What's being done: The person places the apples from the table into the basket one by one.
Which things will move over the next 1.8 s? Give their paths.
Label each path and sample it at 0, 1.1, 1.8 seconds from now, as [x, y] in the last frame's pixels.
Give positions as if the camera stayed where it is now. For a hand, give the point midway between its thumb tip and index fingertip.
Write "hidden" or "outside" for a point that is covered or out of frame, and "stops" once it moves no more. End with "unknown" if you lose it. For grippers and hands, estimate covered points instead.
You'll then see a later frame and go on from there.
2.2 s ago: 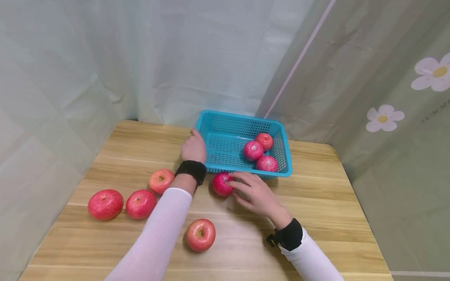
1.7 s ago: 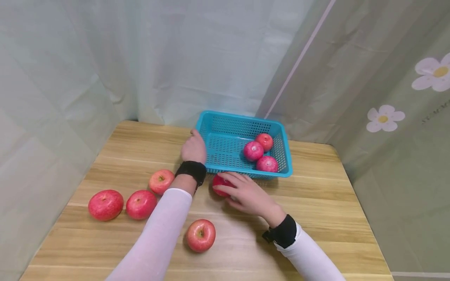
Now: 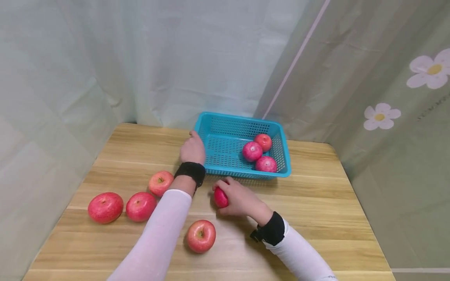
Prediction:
dark red apple: [225, 197] [227, 194] [229, 183]
right hand: [208, 202] [210, 200] [212, 186]

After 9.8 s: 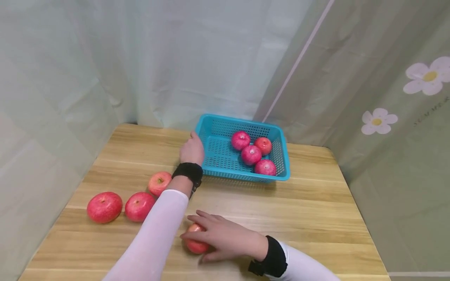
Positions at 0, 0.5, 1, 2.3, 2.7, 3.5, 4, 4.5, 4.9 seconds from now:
red and yellow apple: [198, 238] [198, 238] [199, 237] [198, 238] [207, 232] [242, 179] [246, 160] [243, 159] [239, 162]
right hand: [183, 252] [183, 251] [183, 248] [180, 248] [189, 242] [224, 181] [230, 156] [227, 157] [223, 159]

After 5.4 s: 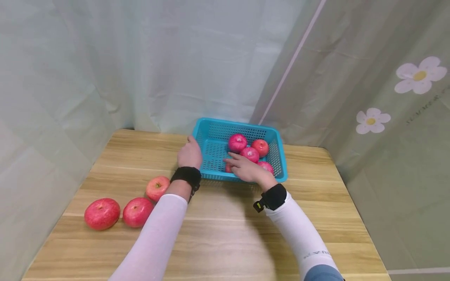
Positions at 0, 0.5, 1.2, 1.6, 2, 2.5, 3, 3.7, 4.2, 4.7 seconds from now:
left hand: [184, 143] [183, 142] [184, 142] [183, 142] [183, 142] [184, 143] [187, 142] [170, 138] [169, 182] [166, 189]
right hand: [220, 164] [219, 164] [223, 161] [264, 137] [272, 145] stops

